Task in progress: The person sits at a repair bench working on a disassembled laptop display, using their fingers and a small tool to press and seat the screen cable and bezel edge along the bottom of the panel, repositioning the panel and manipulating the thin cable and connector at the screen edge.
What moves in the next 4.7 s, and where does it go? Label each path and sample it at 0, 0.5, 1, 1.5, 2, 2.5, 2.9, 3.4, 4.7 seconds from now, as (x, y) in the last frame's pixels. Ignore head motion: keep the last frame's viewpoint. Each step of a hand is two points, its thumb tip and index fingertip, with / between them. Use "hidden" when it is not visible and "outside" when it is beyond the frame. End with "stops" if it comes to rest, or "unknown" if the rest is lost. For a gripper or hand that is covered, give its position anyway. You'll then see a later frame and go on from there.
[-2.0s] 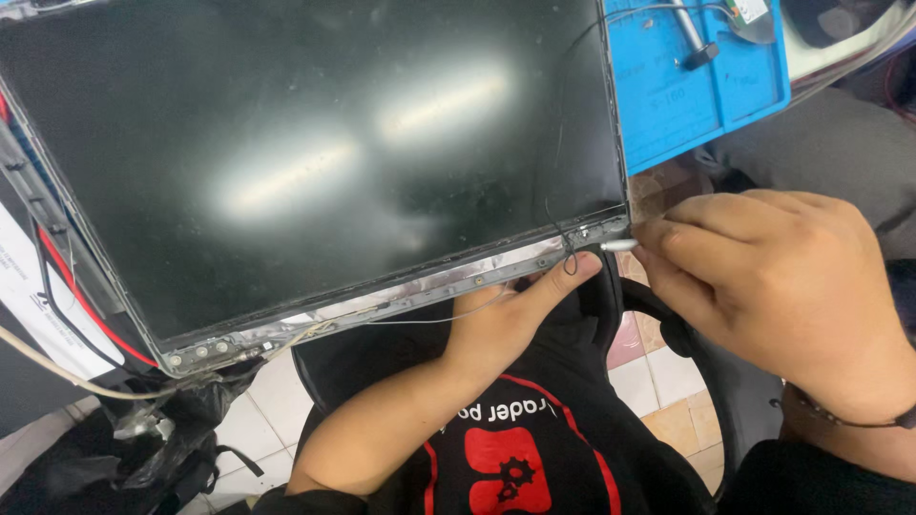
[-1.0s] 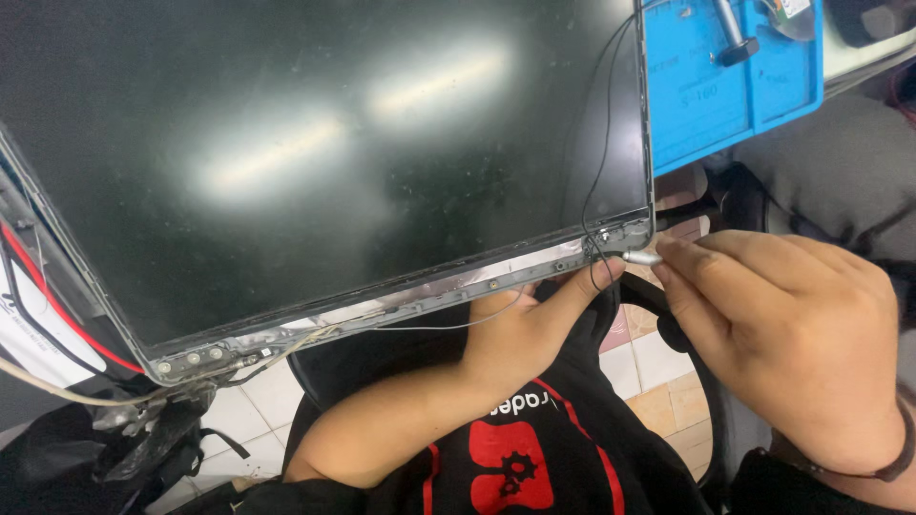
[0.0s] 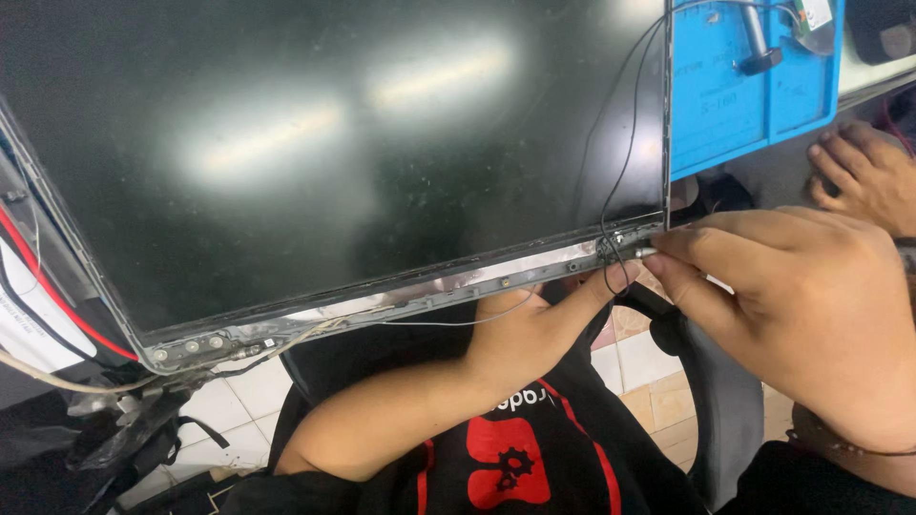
silver precision knife: (744, 263) (749, 263) (752, 268) (757, 278) (764, 267) (765, 264) (763, 269) (761, 260) (738, 278)

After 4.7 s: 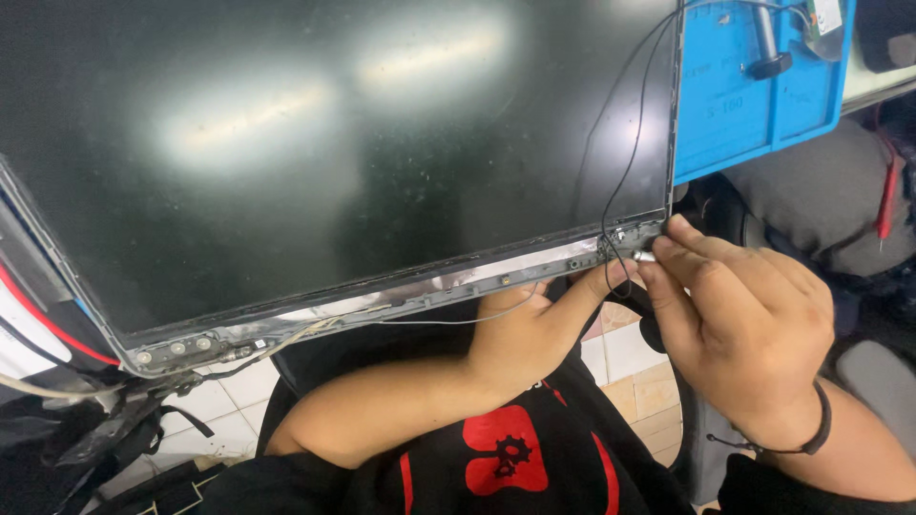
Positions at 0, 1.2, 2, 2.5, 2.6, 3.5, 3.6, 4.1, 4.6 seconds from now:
laptop display panel in grey lid: (332, 120) (326, 113) (331, 119) (331, 117) (332, 115) (323, 103) (321, 101) (322, 107) (309, 97)
silver precision knife: (730, 279) (748, 273) (751, 266) (743, 281) (736, 289) (759, 246) (759, 241) (758, 245) (741, 265)
right hand: (645, 258)/(667, 248) (659, 264)/(689, 255) (659, 260)/(690, 250) (653, 258)/(680, 257) (649, 258)/(674, 256) (663, 249)/(688, 234) (656, 250)/(689, 241) (654, 257)/(683, 245) (655, 251)/(675, 239)

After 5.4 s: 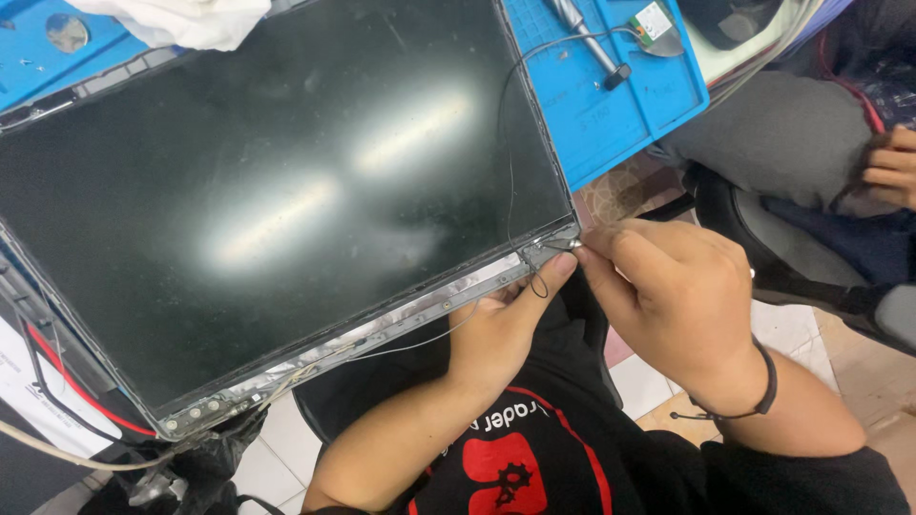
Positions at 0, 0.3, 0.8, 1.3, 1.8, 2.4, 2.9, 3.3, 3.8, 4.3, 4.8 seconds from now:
silver precision knife: (655, 259) (663, 260) (663, 259) (669, 266) (670, 263) (675, 258) (676, 256) (669, 260) (671, 265) (672, 256) (667, 256)
left hand: (561, 266)/(561, 240) (563, 267)/(563, 240) (567, 263)/(562, 235) (575, 270)/(580, 249) (574, 265)/(580, 245) (578, 273)/(576, 245) (575, 274)/(578, 249) (572, 275)/(574, 253) (574, 275)/(580, 255) (573, 274)/(575, 248) (573, 274)/(576, 248)

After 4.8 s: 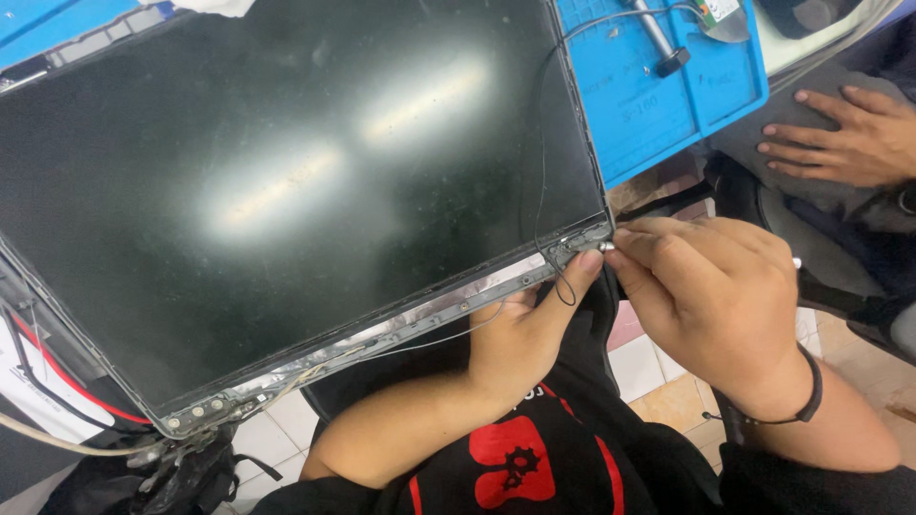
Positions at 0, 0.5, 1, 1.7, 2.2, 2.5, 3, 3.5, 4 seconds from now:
silver precision knife: (694, 255) (707, 246) (709, 235) (712, 227) (712, 231) (706, 245) (693, 262) (695, 257) (696, 272)

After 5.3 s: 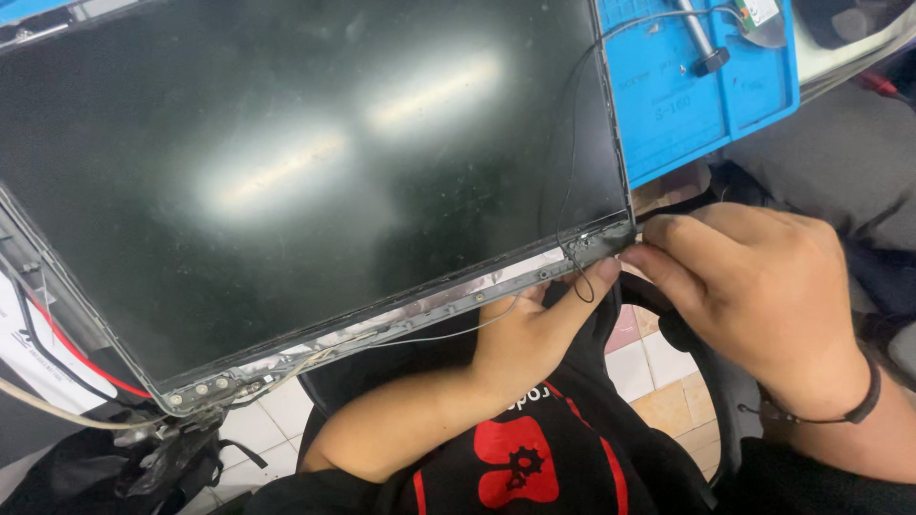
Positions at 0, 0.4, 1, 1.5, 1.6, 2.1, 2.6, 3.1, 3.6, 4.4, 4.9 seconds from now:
silver precision knife: (727, 243) (734, 242) (725, 266) (718, 263) (715, 259) (721, 262) (722, 261) (699, 288) (709, 259) hidden hidden
left hand: (612, 271)/(618, 253) (594, 276)/(602, 251) (584, 304)/(596, 276) (583, 302)/(595, 276) (583, 302)/(597, 278) (587, 305)/(600, 280) (589, 305)/(598, 280) (586, 309)/(598, 284) (541, 331)/(545, 304) (536, 305)/(531, 295) (525, 295)/(521, 285)
right hand: (631, 257)/(661, 244) (615, 253)/(644, 245) (611, 267)/(633, 265) (608, 269)/(630, 274) (606, 272)/(632, 269) (614, 265)/(650, 269) (612, 273)/(642, 274) (634, 285)/(663, 282) (719, 269)/(722, 255) (569, 390)/(554, 402) (573, 386)/(588, 409)

